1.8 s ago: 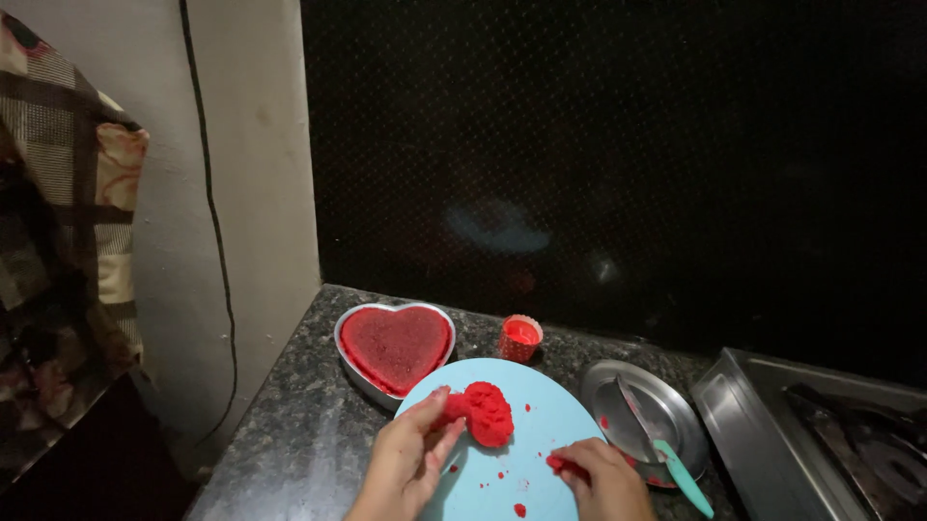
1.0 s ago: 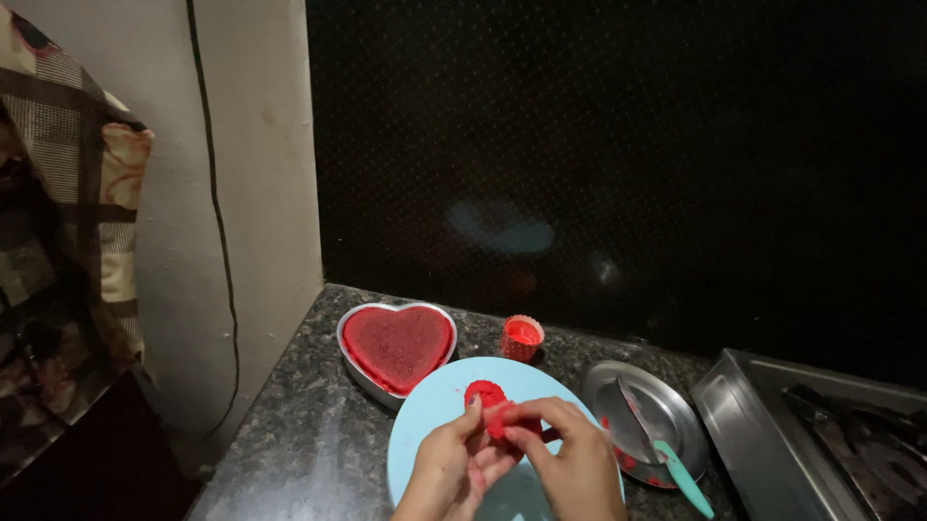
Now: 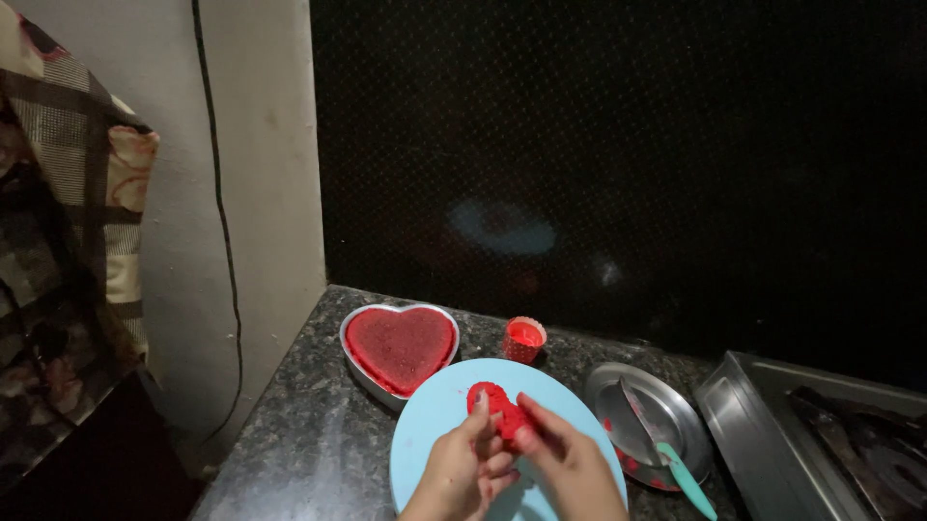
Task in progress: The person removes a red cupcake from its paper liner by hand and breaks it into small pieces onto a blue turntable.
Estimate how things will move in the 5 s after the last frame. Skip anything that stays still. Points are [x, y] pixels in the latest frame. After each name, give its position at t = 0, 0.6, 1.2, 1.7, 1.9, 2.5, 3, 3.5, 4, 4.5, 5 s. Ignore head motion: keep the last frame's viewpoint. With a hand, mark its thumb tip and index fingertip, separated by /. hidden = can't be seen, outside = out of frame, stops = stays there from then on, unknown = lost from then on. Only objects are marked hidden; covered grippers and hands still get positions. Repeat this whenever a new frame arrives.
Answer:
small lump of red cake: [511, 423] [511, 419] [501, 471] [510, 465] [498, 469] [553, 463] [545, 393] [489, 440] [494, 440] [500, 439] [506, 438]
left hand: [476, 399]/[515, 421] [475, 393]/[519, 403] [428, 390]/[454, 388] [430, 416]/[439, 404] [432, 416]/[438, 411] [419, 413]/[434, 409] [427, 412]/[440, 412] [474, 354]/[529, 352] [469, 348]/[533, 350] [498, 368]/[540, 358] [445, 350]/[542, 339]
right hand: [527, 428]/[518, 398] [545, 455]/[511, 415] [504, 473]/[492, 445] [501, 473]/[510, 437] [487, 480]/[495, 448] [545, 466]/[553, 442] [548, 397]/[548, 376] [451, 420]/[472, 342] [495, 398]/[494, 356] [497, 398]/[468, 335] [512, 395]/[505, 322]

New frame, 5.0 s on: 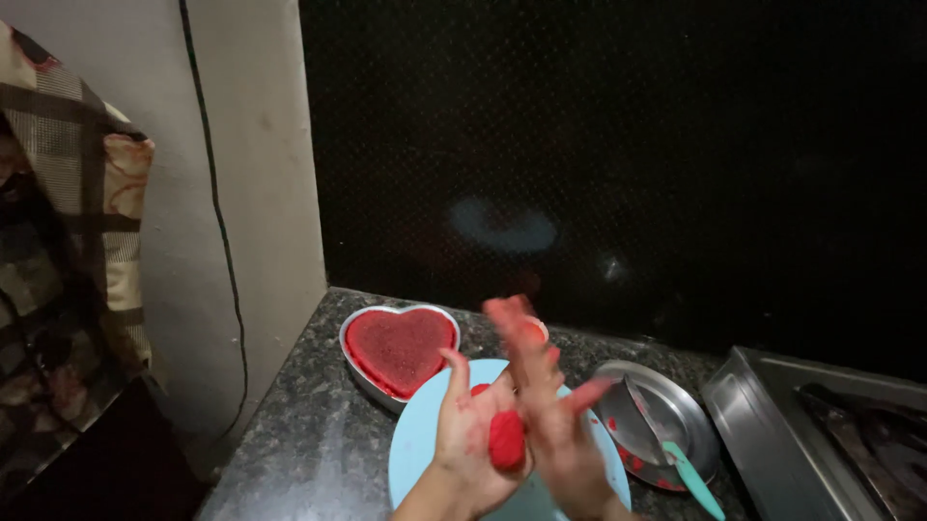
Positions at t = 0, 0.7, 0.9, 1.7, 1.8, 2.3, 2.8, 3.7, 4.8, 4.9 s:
small lump of red cake: [507, 440] [531, 436] [528, 406] [524, 418] [525, 417] [527, 408] [526, 423] hidden hidden [511, 470]
left hand: [445, 352]/[541, 339] [485, 357]/[531, 363] [480, 368]/[524, 384] [511, 399]/[523, 388] [514, 399]/[512, 383] [519, 400]/[530, 378] [518, 401]/[525, 399] [481, 377]/[544, 354] [464, 348]/[589, 336] [456, 340]/[594, 332]
right hand: [510, 397]/[504, 323] [525, 434]/[517, 422] [548, 419]/[535, 406] [540, 427]/[542, 384] [534, 421]/[541, 385] [560, 414]/[546, 393] [543, 412]/[543, 402] [486, 416]/[485, 334] [445, 468]/[434, 361] [495, 448]/[487, 350]

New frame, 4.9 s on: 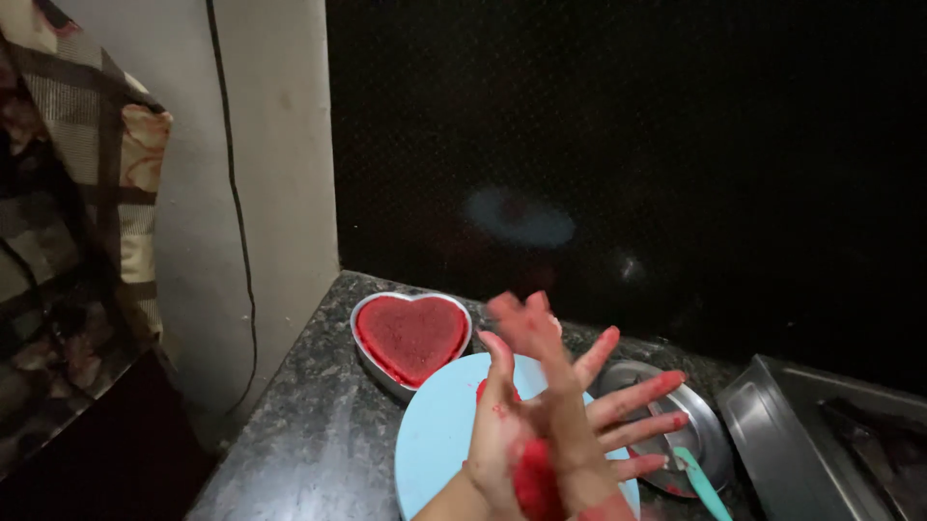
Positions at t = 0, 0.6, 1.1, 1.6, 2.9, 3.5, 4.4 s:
small lump of red cake: [533, 472] [565, 434] [522, 401] [544, 392] [575, 405] [588, 406] [606, 407]
red patterned paper cupcake liner: [552, 327] [552, 327] [552, 327] [552, 327] [552, 327] [539, 339] [556, 379]
left hand: [480, 335]/[623, 334] [467, 332]/[546, 317] [473, 331]/[555, 336] [484, 323]/[577, 331] [501, 343]/[519, 344] [491, 341]/[492, 334] [475, 344]/[491, 340]
right hand: [518, 448]/[513, 347] [565, 423]/[556, 403] [537, 464]/[548, 405] [525, 487]/[571, 377] [597, 395]/[575, 389] [545, 356]/[555, 336] [575, 396]/[587, 377]

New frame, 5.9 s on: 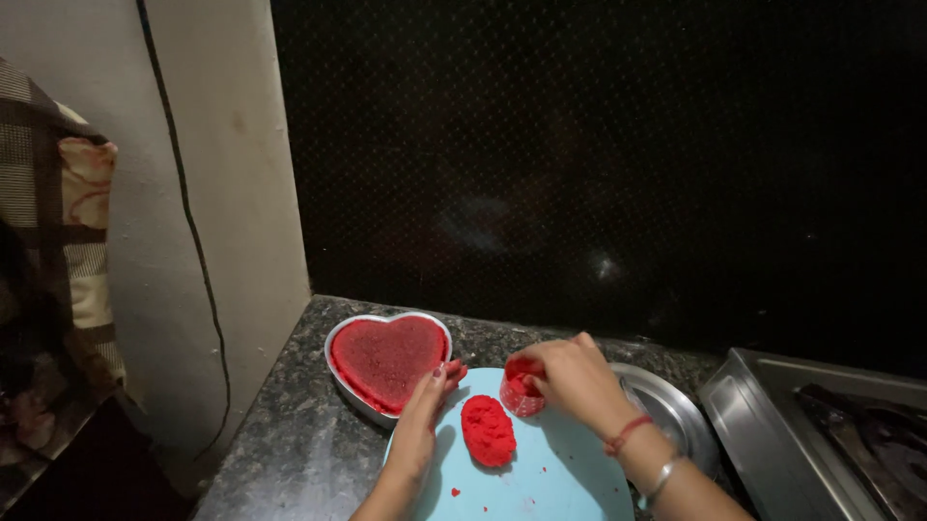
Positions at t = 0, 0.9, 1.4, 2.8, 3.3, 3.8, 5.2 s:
large red cupcake: [488, 431] [488, 431] [488, 431] [488, 431] [497, 440] stops
left hand: [432, 371]/[457, 365] [429, 373]/[452, 367] [428, 371]/[454, 364] [429, 373]/[455, 367] [429, 375]/[454, 367] [494, 421]/[490, 410] [477, 403]/[488, 409]
right hand: [533, 377]/[516, 357] [527, 381]/[518, 367] [513, 407]/[523, 383] [510, 400]/[510, 364] [498, 437]/[499, 408] [528, 426]/[514, 419] [532, 437]/[520, 423]

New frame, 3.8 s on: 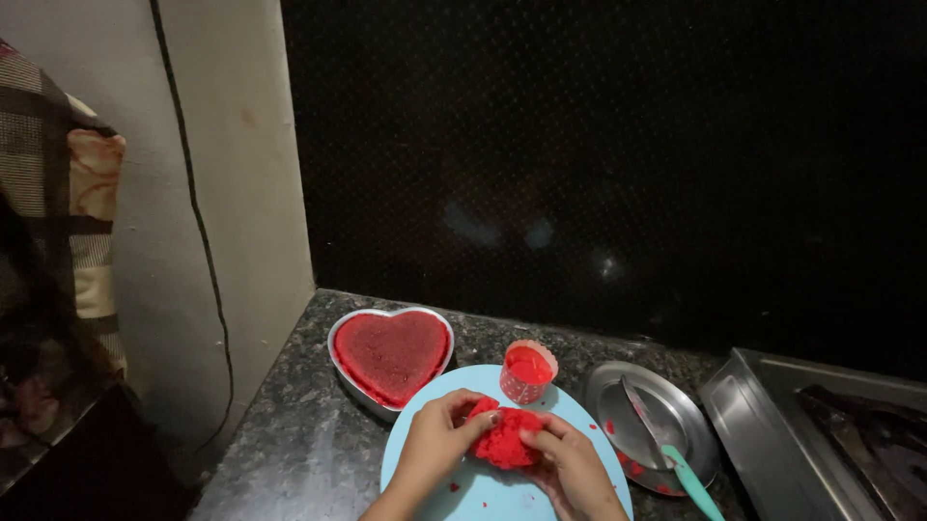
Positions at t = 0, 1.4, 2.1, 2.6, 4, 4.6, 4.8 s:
left hand: [494, 419]/[490, 408] [478, 401]/[488, 407] [478, 408]/[488, 410] [491, 425]/[493, 412] [491, 422]/[494, 417] [498, 420]/[492, 412] [504, 419]/[489, 411]
right hand: [528, 425]/[514, 418] [532, 436]/[520, 421] [531, 433]/[520, 421] [535, 432]/[523, 423] [527, 437]/[516, 403] [505, 445]/[518, 416] [518, 433]/[525, 419]

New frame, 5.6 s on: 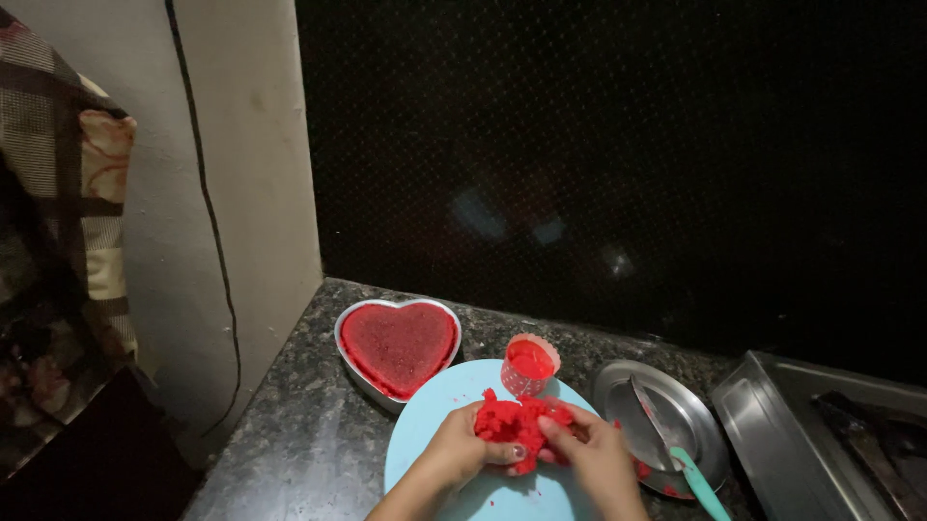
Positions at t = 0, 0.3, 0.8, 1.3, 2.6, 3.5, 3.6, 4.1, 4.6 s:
large red cupcake: [519, 430] [523, 427] [524, 428] [527, 430] [529, 445] stops
left hand: [519, 452]/[518, 422] [513, 428]/[516, 416] [515, 444]/[512, 415] [525, 440]/[522, 428] [519, 466]/[527, 438] [520, 435]/[524, 440] [522, 449]/[526, 436] [523, 468]/[524, 433] [505, 408]/[516, 436]
right hand: [540, 422]/[539, 412] [575, 428]/[556, 409] [567, 433]/[557, 409] [562, 432]/[570, 437] [553, 442]/[543, 441] [562, 429]/[545, 432] [566, 429]/[552, 427] [533, 443]/[541, 428] [575, 438]/[559, 423]

